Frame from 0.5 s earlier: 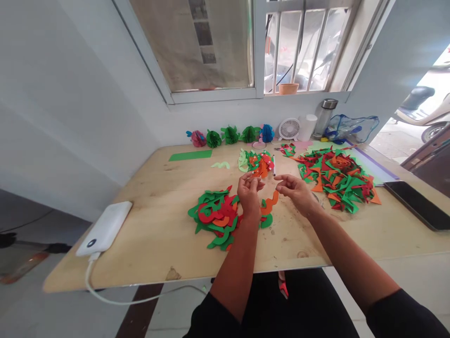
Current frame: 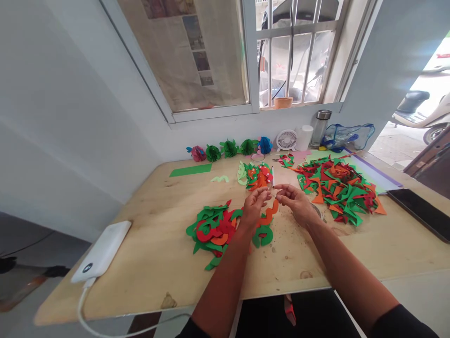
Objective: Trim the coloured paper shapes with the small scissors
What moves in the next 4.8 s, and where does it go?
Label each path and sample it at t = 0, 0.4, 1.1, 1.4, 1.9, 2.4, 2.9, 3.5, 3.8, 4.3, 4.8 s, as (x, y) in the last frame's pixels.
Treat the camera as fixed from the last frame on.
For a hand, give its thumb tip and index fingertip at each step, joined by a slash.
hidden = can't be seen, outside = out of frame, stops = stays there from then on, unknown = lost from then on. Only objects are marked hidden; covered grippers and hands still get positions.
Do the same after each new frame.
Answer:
orange wavy paper shape: (269, 213) (271, 208) (276, 209) (271, 207) stops
left hand: (268, 191)/(269, 189) (272, 198)/(272, 192) (281, 203)/(283, 207) (276, 201)/(276, 205) (275, 202)/(276, 207) (273, 205)/(274, 209) stops
right hand: (276, 196)/(274, 189) (280, 193)/(279, 187) (279, 195)/(277, 189) (278, 196)/(277, 191) (278, 194)/(279, 198) (276, 200)/(274, 203) stops

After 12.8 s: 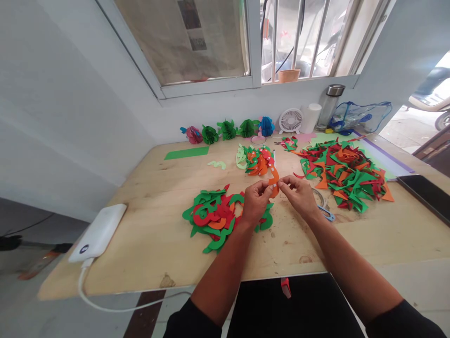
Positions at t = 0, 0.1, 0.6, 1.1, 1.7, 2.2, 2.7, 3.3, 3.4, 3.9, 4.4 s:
orange wavy paper shape: (274, 183) (275, 182) (278, 180) (270, 180) (262, 176) (264, 176) (266, 177) (276, 178) (277, 177) (278, 177) (272, 176)
left hand: (275, 186)/(275, 190) (275, 187)/(276, 191) (278, 188)/(279, 191) (273, 184)/(273, 188) (267, 181)/(266, 182) (269, 183)/(268, 184) (269, 182)/(268, 184) (276, 184)/(275, 185) (277, 186)/(276, 188) (279, 189)/(275, 190) (273, 187)/(270, 188)
right hand: (280, 183)/(278, 188) (279, 184)/(279, 188) (279, 185)/(281, 189) (281, 182)/(280, 187) (278, 186)/(277, 189) (277, 186)/(279, 190) (279, 182)/(279, 184) (281, 182)/(283, 172) (282, 181)/(284, 172) (283, 180)/(286, 173) (281, 181)/(281, 185)

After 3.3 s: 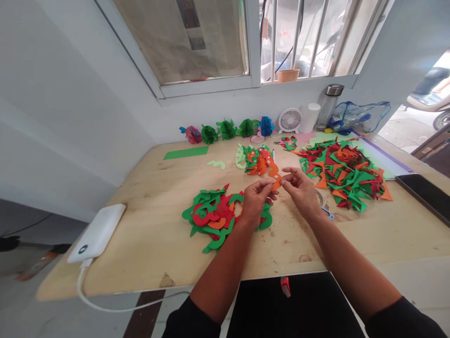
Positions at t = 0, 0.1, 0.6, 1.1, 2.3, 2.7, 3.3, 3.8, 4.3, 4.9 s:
right hand: (280, 181)/(282, 172) (281, 180)/(284, 172) (283, 180)/(285, 172) (280, 180)/(280, 184) (276, 187)/(275, 191) (276, 186)/(275, 191) (277, 187)/(276, 190) (276, 186)/(274, 190) (282, 181)/(278, 184) (278, 182)/(279, 178)

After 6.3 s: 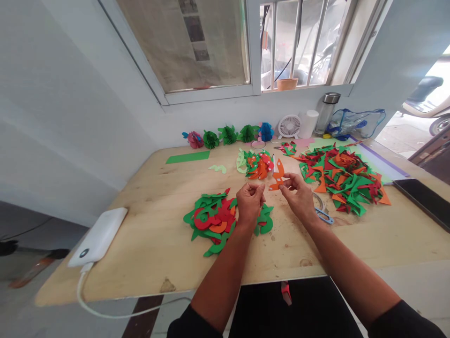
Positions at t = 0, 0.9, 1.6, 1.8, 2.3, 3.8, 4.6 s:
orange wavy paper shape: (278, 177) (263, 180) (264, 184) (267, 186) (270, 187) (268, 197) (268, 197)
small blue-handled scissors: (324, 216) (324, 216) (324, 216) (324, 216) (324, 216) (324, 216) (303, 201)
left hand: (265, 183)/(261, 192) (270, 187)/(259, 176) (271, 188)/(265, 177) (275, 191)/(270, 178) (276, 193)/(272, 178) (273, 187)/(271, 192) (270, 188)/(269, 190)
right hand: (281, 186)/(282, 177) (273, 195)/(267, 188) (276, 188)/(271, 188) (275, 188)/(272, 188) (278, 188)/(274, 189) (279, 188)/(276, 192) (305, 199)/(302, 200)

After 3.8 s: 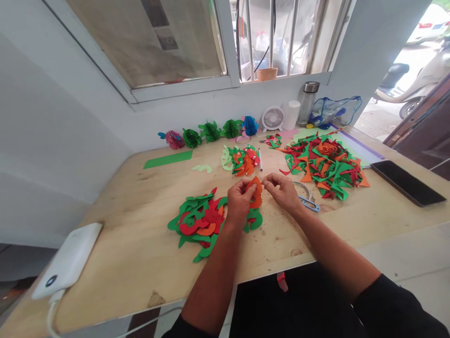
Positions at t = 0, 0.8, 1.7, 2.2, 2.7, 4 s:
orange wavy paper shape: (255, 192) (255, 193) (291, 211) (292, 212) (291, 212) (273, 203)
small blue-handled scissors: (310, 204) (290, 192) (287, 191) (287, 191) (288, 190) (295, 195)
left hand: (259, 182)/(257, 187) (256, 184)/(256, 186) (287, 214)/(291, 216) (288, 214)/(291, 216) (288, 214)/(292, 216) (279, 192)/(277, 191)
right hand: (265, 182)/(263, 186) (293, 190)/(290, 191) (292, 192)/(288, 191) (293, 193)/(288, 192) (295, 191)/(291, 190) (282, 193)/(279, 194)

